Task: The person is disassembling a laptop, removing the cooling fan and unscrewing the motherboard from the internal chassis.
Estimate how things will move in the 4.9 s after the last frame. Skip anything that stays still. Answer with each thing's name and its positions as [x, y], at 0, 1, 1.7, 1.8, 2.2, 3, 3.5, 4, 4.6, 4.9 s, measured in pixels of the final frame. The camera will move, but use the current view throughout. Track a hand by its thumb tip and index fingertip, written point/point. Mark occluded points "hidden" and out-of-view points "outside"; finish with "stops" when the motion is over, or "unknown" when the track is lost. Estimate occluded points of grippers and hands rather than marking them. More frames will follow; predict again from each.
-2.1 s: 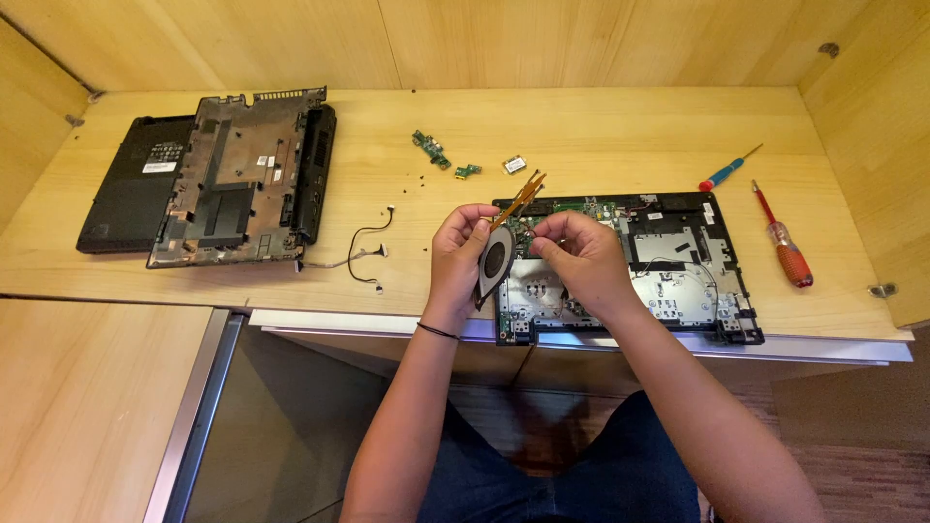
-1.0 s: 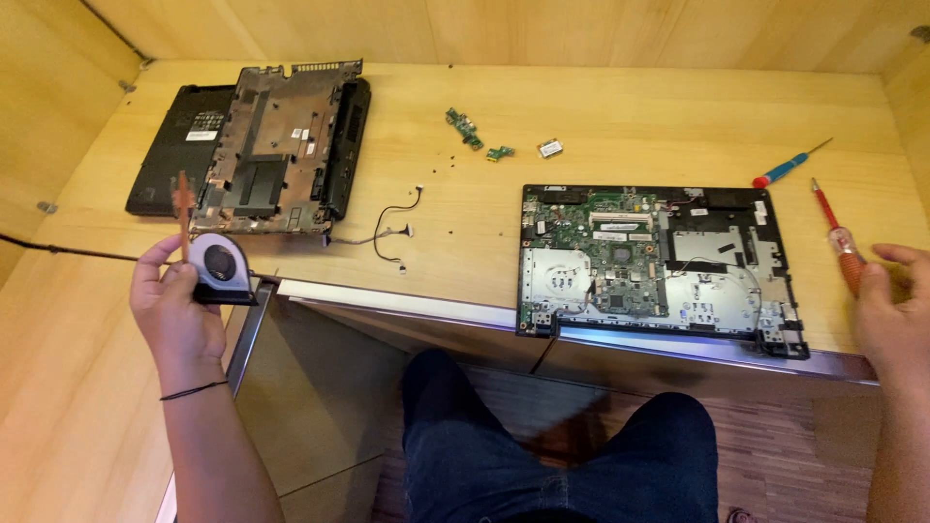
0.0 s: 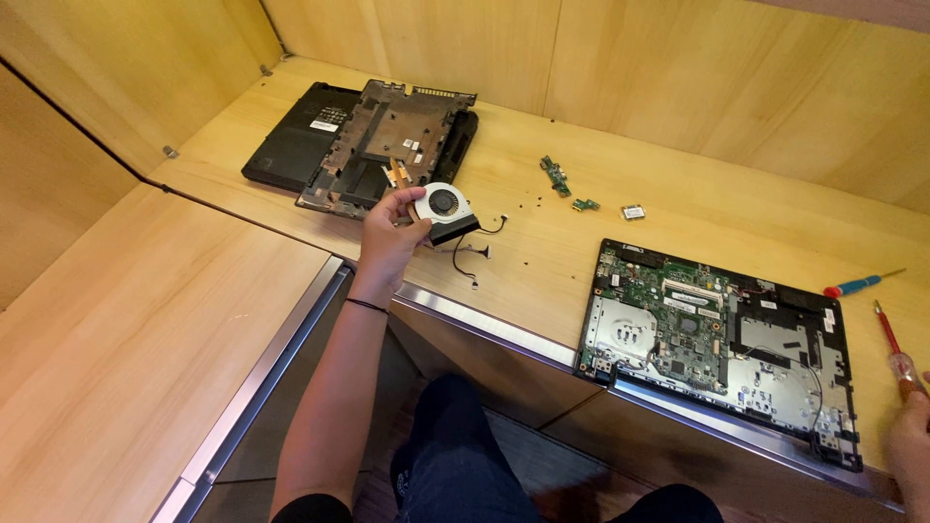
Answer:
cooling fan with copper heat pipe: [442, 206] [422, 157] [424, 156] [424, 160] [443, 168] stops
red screwdriver: [901, 365] [901, 365] [901, 365] [901, 365] [901, 365] outside outside outside stops
left hand: [431, 221]/[425, 192] [401, 224]/[401, 203] [401, 227]/[397, 201] [403, 228]/[401, 202] [418, 229]/[417, 204] [599, 281]/[612, 267] [648, 275]/[647, 267] [649, 278]/[662, 263] [657, 273]/[671, 262] [658, 274]/[665, 265]
right hand: [908, 388]/[907, 373] [446, 161]/[451, 162] [443, 164]/[457, 156] [447, 170]/[456, 159] [553, 205]/[541, 191] outside outside outside stops

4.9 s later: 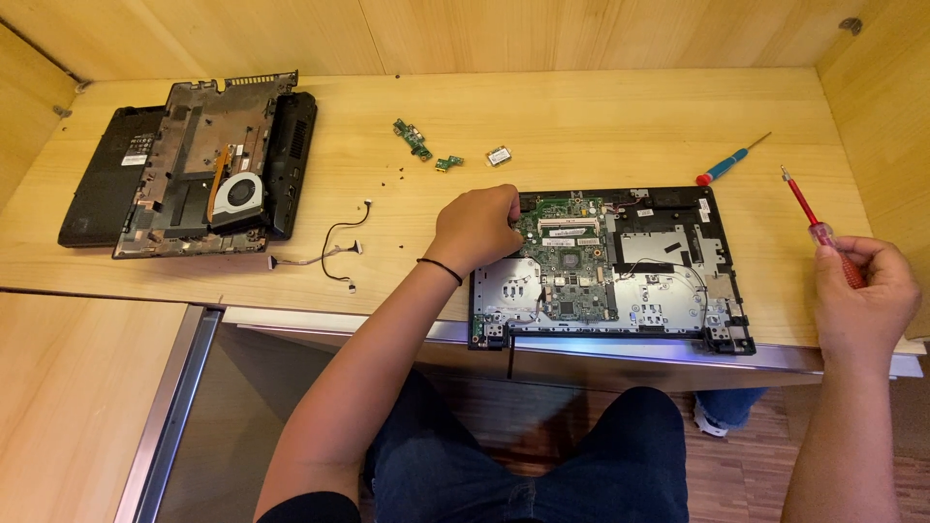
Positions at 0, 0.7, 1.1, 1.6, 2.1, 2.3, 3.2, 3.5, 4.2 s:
red screwdriver: [820, 232] [825, 233] [829, 232] [830, 231] [828, 232] [828, 233] [825, 232] [839, 231] [596, 220]
coin cell battery with wire: hidden hidden hidden hidden hidden hidden [350, 149] [350, 163] [330, 183]
left hand: [505, 235]/[510, 223] [496, 231]/[495, 239] [490, 216]/[497, 221] [496, 214]/[504, 220] [489, 211]/[504, 220] [496, 213]/[505, 223] [331, 160]/[345, 158] [322, 181]/[351, 153] [465, 264]/[471, 241]
right hand: [826, 244]/[835, 241] [828, 244]/[836, 243] [828, 242]/[837, 243] [828, 245]/[837, 243] [829, 246]/[838, 244] [829, 248]/[838, 244] [832, 246]/[841, 243] [837, 257]/[860, 234] [659, 186]/[688, 158]

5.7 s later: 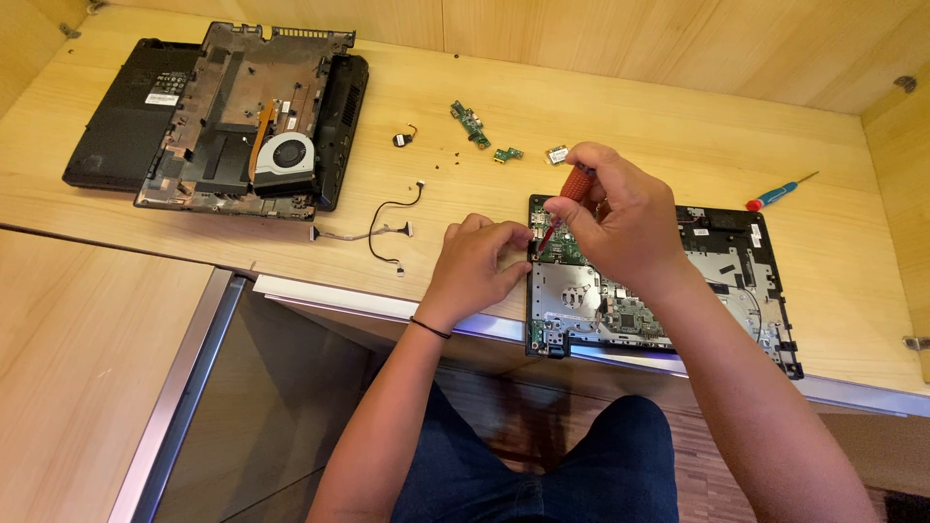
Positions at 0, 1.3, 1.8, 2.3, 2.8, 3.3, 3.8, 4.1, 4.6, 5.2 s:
red screwdriver: [562, 211] hidden hidden hidden hidden hidden hidden [644, 214] [633, 219] [648, 174]
tiny black screw: hidden hidden hidden hidden hidden hidden hidden [558, 232] [541, 229] [514, 225]
left hand: [526, 270]/[528, 243] [540, 231]/[544, 237] [550, 227]/[548, 229] [558, 228]/[558, 224] [573, 227]/[570, 218] [571, 235]/[566, 214] [582, 244]/[575, 213] [514, 227]/[524, 208] [529, 234]/[534, 225] [479, 226]/[485, 223]
right hand: [544, 201]/[567, 161] [560, 238]/[536, 230] [576, 225]/[538, 202] [567, 212]/[557, 196] [575, 211]/[574, 193] [551, 198]/[577, 195] [563, 210]/[580, 198] [663, 186]/[659, 195] [671, 187]/[660, 199] [673, 180]/[673, 164]

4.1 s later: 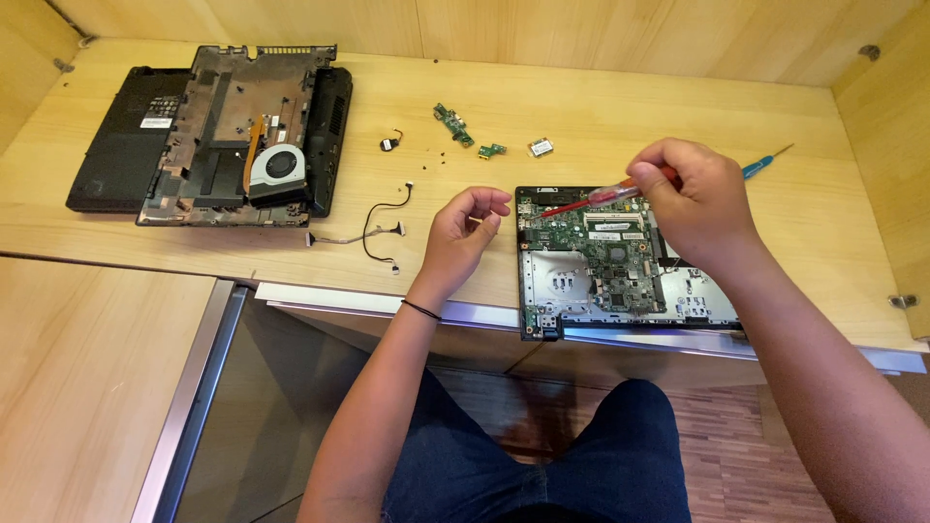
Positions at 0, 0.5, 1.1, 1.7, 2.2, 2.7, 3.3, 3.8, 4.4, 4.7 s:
red screwdriver: [618, 192] [609, 198] [626, 157] [623, 172] stops
tiny black screw: [539, 216] [524, 215] [498, 214] [474, 213] stops
left hand: [499, 217]/[506, 197] [514, 223]/[518, 214] [467, 220]/[473, 217] [475, 256]/[486, 248] [534, 345]/[531, 310] [532, 346]/[529, 309] [534, 346]/[529, 311] [533, 344]/[531, 302] stops
right hand: [635, 165]/[632, 174] [644, 166]/[635, 178] [651, 162]/[650, 146] [562, 279]/[553, 285] [539, 301]/[540, 304] [538, 304]/[542, 307] [539, 306]/[547, 308] [546, 303]/[550, 297] stops

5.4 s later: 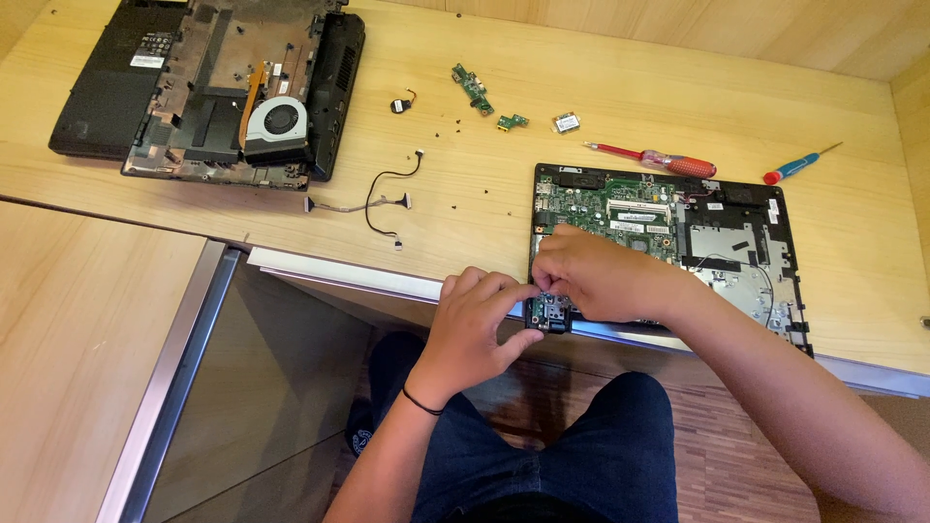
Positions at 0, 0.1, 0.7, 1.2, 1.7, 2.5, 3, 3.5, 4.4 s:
right hand: [550, 290]/[550, 295] [550, 290]/[553, 295] [546, 295]/[559, 298] [544, 293]/[558, 299] [544, 292]/[560, 299] [548, 292]/[556, 296] [547, 291]/[561, 294] [603, 229]/[602, 233] [682, 167]/[689, 152]

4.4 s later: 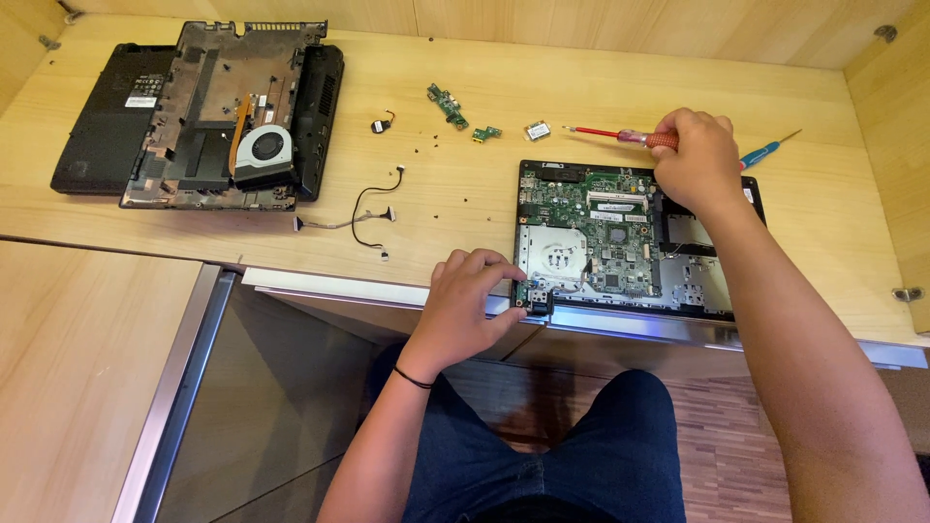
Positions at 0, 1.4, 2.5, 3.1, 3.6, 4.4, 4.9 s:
red screwdriver: [632, 137] [538, 232] hidden hidden hidden hidden hidden
left hand: [519, 313]/[523, 277] [516, 310]/[519, 273] [514, 273]/[520, 262] [508, 264]/[522, 257] [530, 253]/[532, 242] [527, 255]/[529, 244] [530, 259]/[529, 255]
right hand: [656, 151]/[660, 137] [524, 216]/[555, 216] [525, 265]/[497, 270] [540, 242]/[496, 248] [567, 248]/[532, 240] [572, 258]/[526, 249] [561, 253]/[520, 257]

